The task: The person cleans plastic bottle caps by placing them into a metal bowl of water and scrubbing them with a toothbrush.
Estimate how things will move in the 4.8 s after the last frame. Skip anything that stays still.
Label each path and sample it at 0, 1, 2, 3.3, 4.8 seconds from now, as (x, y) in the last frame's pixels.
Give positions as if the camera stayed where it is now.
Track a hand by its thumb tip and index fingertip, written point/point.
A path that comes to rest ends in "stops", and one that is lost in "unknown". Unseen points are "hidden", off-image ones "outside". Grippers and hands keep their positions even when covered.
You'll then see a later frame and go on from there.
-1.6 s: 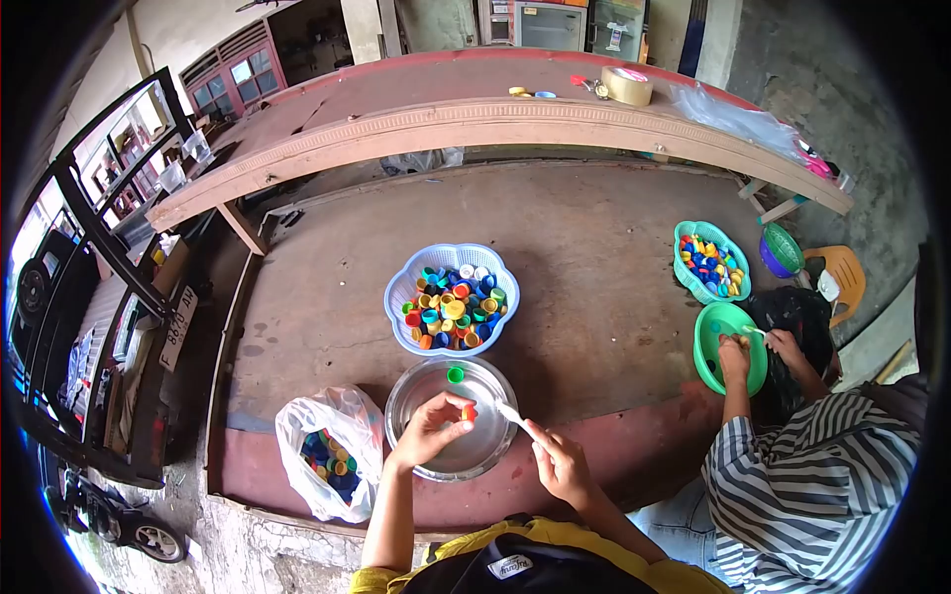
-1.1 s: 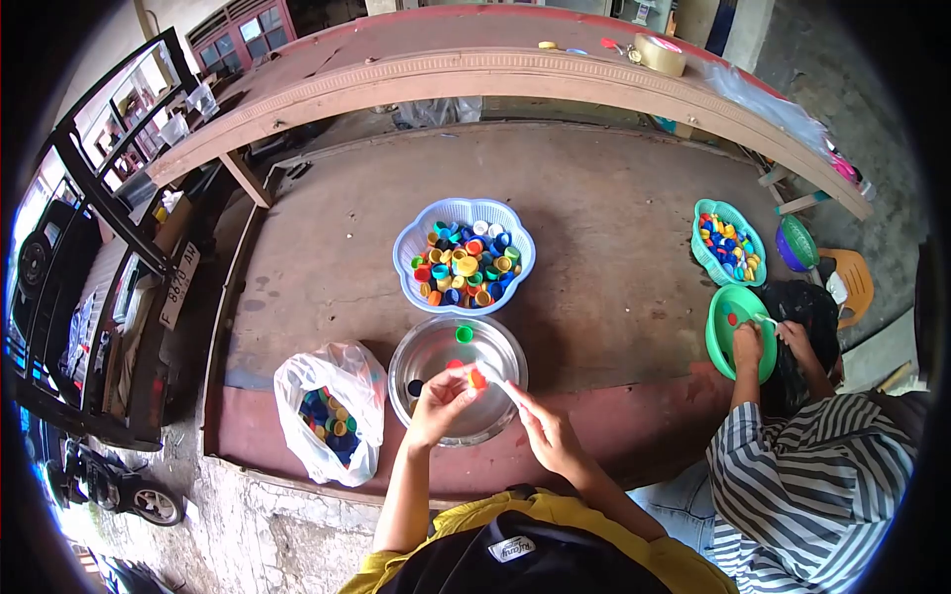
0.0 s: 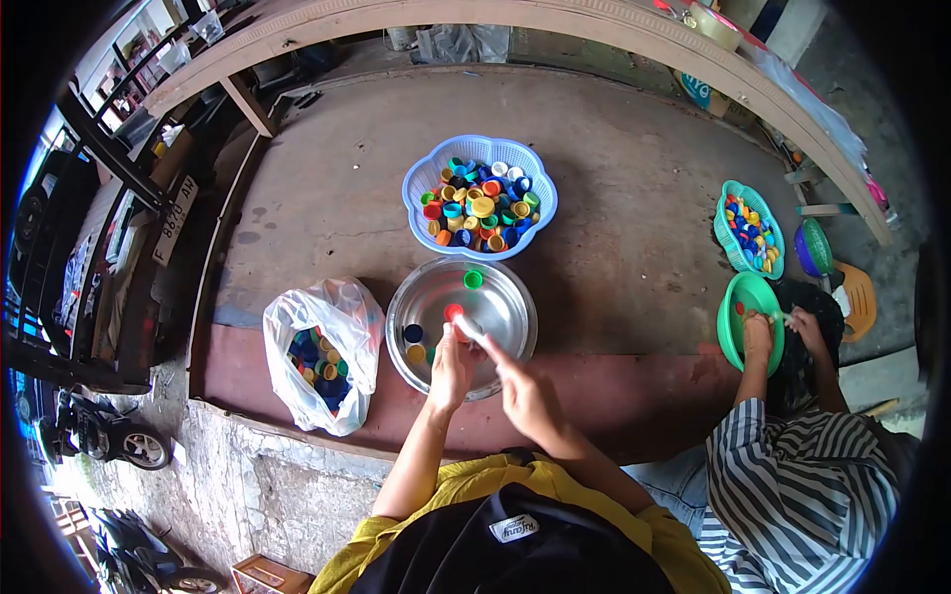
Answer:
white and pink toothbrush: (483, 340) (508, 335) (530, 331) (497, 347) (503, 325)
orange bottle cap: (462, 334) (471, 323) (477, 332) (481, 325) (491, 338)
left hand: (444, 324)/(472, 327) (455, 323)/(474, 313) (467, 336)/(469, 322) (464, 337)/(468, 338) (469, 349)/(463, 315)
right hand: (507, 374)/(491, 339) (516, 360)/(510, 320) (537, 360)/(535, 322) (514, 377)/(506, 341) (490, 352)/(500, 322)

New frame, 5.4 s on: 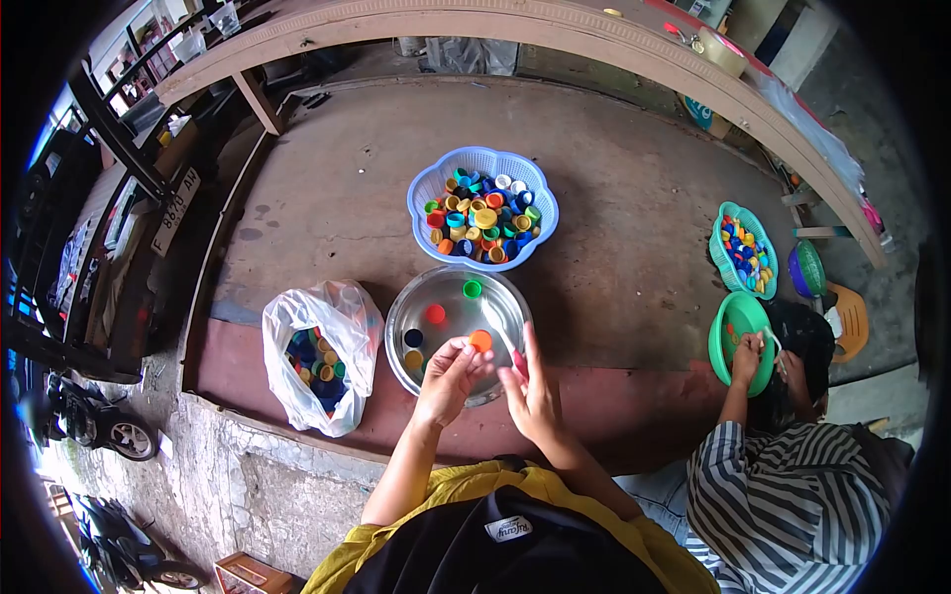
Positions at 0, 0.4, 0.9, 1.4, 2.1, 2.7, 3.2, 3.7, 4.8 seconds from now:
white and pink toothbrush: (510, 343) (487, 360) (490, 364) (503, 328) (481, 356) (500, 350) (493, 356) (521, 362) (536, 370)
orange bottle cap: (480, 342) (476, 344) (470, 342) (483, 361) (463, 336) (465, 346) (466, 353) (473, 231) (477, 206)
left hand: (466, 349)/(473, 344) (460, 346)/(467, 342) (457, 349)/(466, 340) (475, 362)/(481, 357) (452, 342)/(463, 333) (458, 344)/(472, 347) (463, 348)/(473, 351) (478, 232)/(473, 213) (469, 310)/(472, 305)
right hand: (498, 368)/(513, 331) (511, 386)/(493, 355) (508, 386)/(500, 356) (495, 361)/(491, 366) (505, 385)/(486, 354) (512, 376)/(504, 340) (509, 384)/(500, 356) (529, 387)/(528, 357) (543, 399)/(544, 370)

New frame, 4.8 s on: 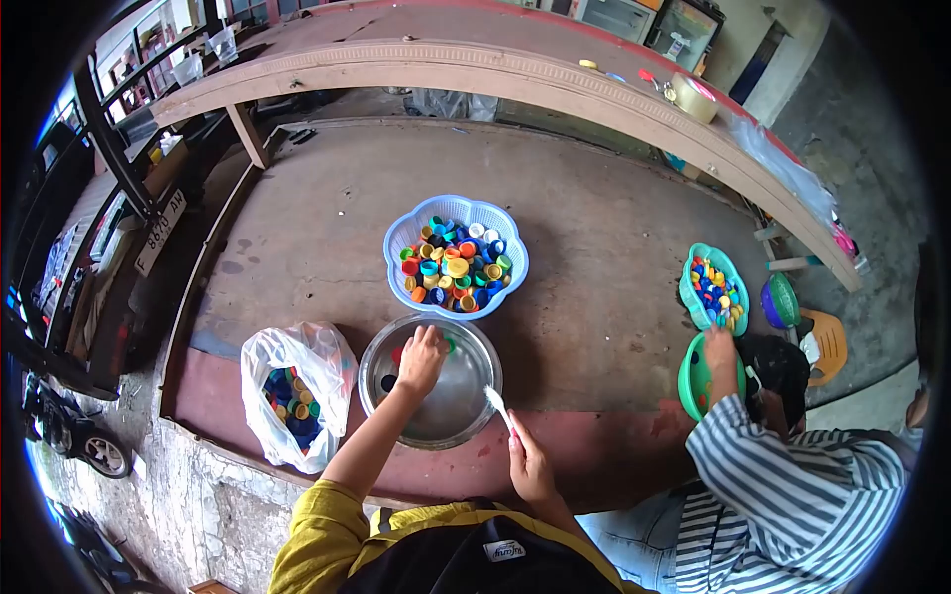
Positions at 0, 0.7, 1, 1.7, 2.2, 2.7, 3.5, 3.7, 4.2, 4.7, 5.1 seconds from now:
white and pink toothbrush: (504, 414) (502, 406) (507, 403) (506, 391) (508, 390) (513, 396) (508, 408) (472, 413) (464, 415) stops
green bottle cap: (447, 345) (451, 369) (453, 375) (446, 371) (455, 364) (440, 362) (452, 398) (457, 394) (450, 395) (439, 397) (451, 401)
left hand: (441, 356)/(444, 351) (446, 377)/(444, 370) (443, 369)/(447, 374) (439, 371)/(440, 361) (437, 364)/(436, 359) (427, 354)/(434, 335) (444, 396)/(444, 392) (438, 398)/(441, 390) (428, 400)/(434, 388) (422, 399)/(428, 385) (433, 406)/(440, 393)
right hand: (511, 442)/(511, 415) (511, 434)/(508, 407) (510, 431)/(511, 403) (512, 421)/(509, 393) (514, 422)/(512, 394) (517, 427)/(517, 398) (517, 434)/(517, 401) (487, 437)/(476, 409) (484, 444)/(467, 413) (480, 436)/(470, 406) (488, 437)/(465, 412)

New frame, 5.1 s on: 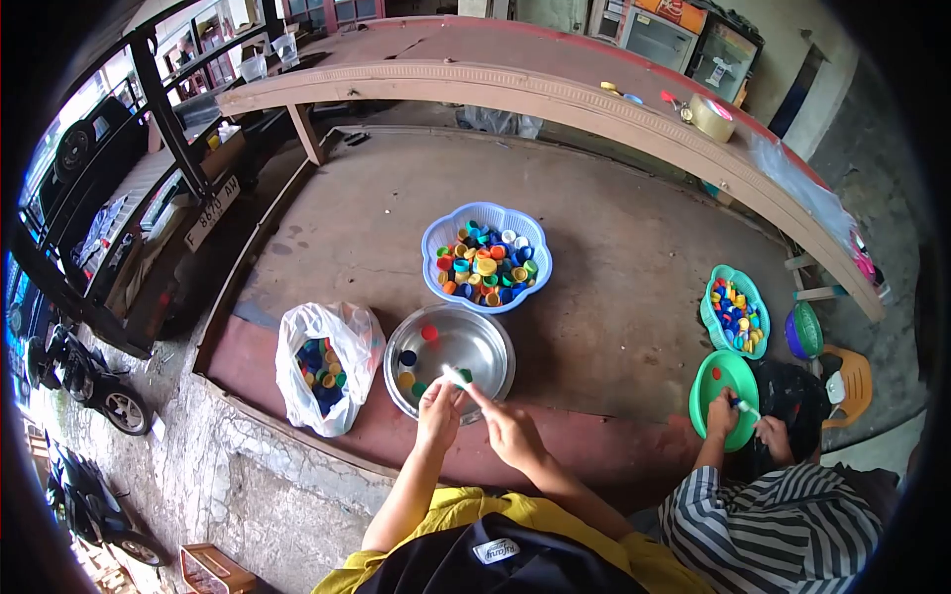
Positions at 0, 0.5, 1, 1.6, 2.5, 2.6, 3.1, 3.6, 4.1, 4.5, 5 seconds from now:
white and pink toothbrush: (470, 388) (474, 384) (478, 385) (466, 386) (473, 354) (474, 353) (496, 364) (495, 366) (482, 379) (478, 385) (471, 389)
left hand: (447, 380)/(455, 370) (444, 374)/(450, 366) (443, 374)/(450, 364) (437, 365)/(446, 358) (451, 371)/(461, 357) (460, 377)/(462, 357) (457, 378)/(438, 343) (451, 376)/(453, 357) (457, 379)/(455, 355) (449, 379)/(454, 362) (435, 367)/(461, 379)
right hand: (492, 414)/(473, 385) (495, 410)/(481, 380) (497, 414)/(485, 384) (496, 408)/(477, 380) (465, 383)/(472, 360) (466, 384)/(472, 359) (505, 384)/(499, 358) (501, 389)/(498, 362) (490, 403)/(486, 376) (487, 406)/(483, 377) (485, 413)/(475, 386)

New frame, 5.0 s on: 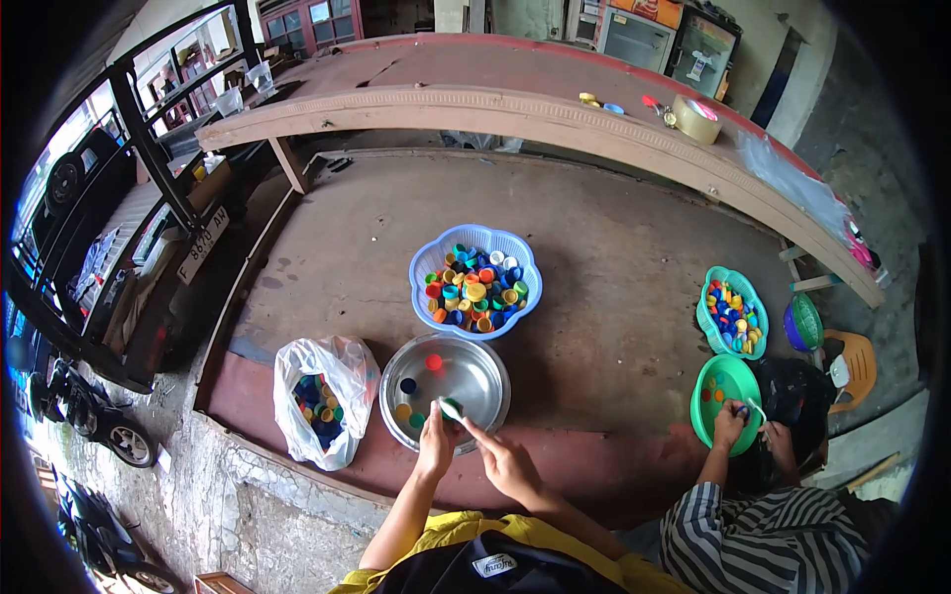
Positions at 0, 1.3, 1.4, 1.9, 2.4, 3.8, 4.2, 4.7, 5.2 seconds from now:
white and pink toothbrush: (465, 422) (501, 393) (477, 421) (473, 423) (487, 412) (495, 408) (499, 408) (506, 402) (521, 417)
green bottle cap: (452, 407) (453, 406) (451, 405) (455, 405) (457, 407) (459, 412) (465, 419) (451, 410) (495, 289)
left hand: (429, 401)/(456, 410) (435, 399)/(458, 409) (434, 399)/(457, 407) (433, 398)/(461, 403) (442, 399)/(466, 403) (458, 415)/(459, 410) (465, 428)/(461, 413) (455, 419)/(449, 401) (488, 302)/(474, 265)
right hand: (481, 444)/(468, 419) (506, 422)/(504, 392) (489, 444)/(479, 415) (489, 444)/(477, 417) (498, 435)/(493, 407) (510, 429)/(494, 402) (510, 430)/(502, 403) (514, 428)/(513, 400) (529, 439)/(527, 412)

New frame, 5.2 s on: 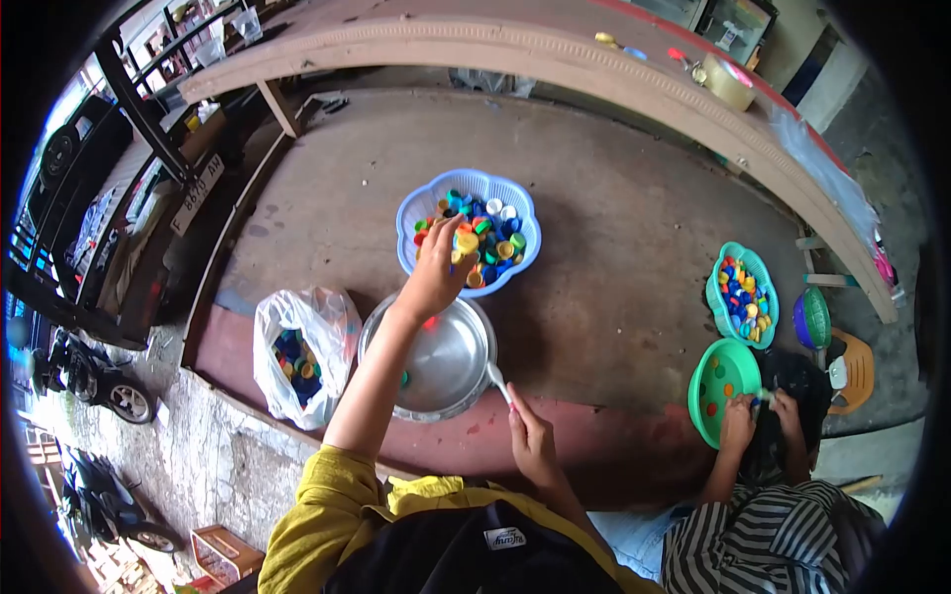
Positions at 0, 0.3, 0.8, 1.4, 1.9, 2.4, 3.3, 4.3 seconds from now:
white and pink toothbrush: (504, 389) (503, 389) (505, 397) (491, 410) (503, 402) (497, 384) (450, 376) (449, 390)
red bottle cap: (429, 322) (429, 322) (436, 334) (438, 361) (441, 374) (446, 367) (441, 361) (436, 361)
left hand: (474, 259)/(461, 216) (424, 331)/(427, 309) (430, 341)/(434, 331) (429, 359)/(442, 344) (435, 372)/(444, 362) (436, 368)/(439, 359) (425, 368)/(428, 358) (419, 366)/(428, 354)
right hand: (511, 415)/(511, 385) (511, 415)/(513, 387) (513, 423)/(514, 396) (501, 436)/(500, 409) (510, 428)/(510, 401) (506, 415)/(506, 384) (468, 405)/(455, 375) (469, 418)/(454, 390)

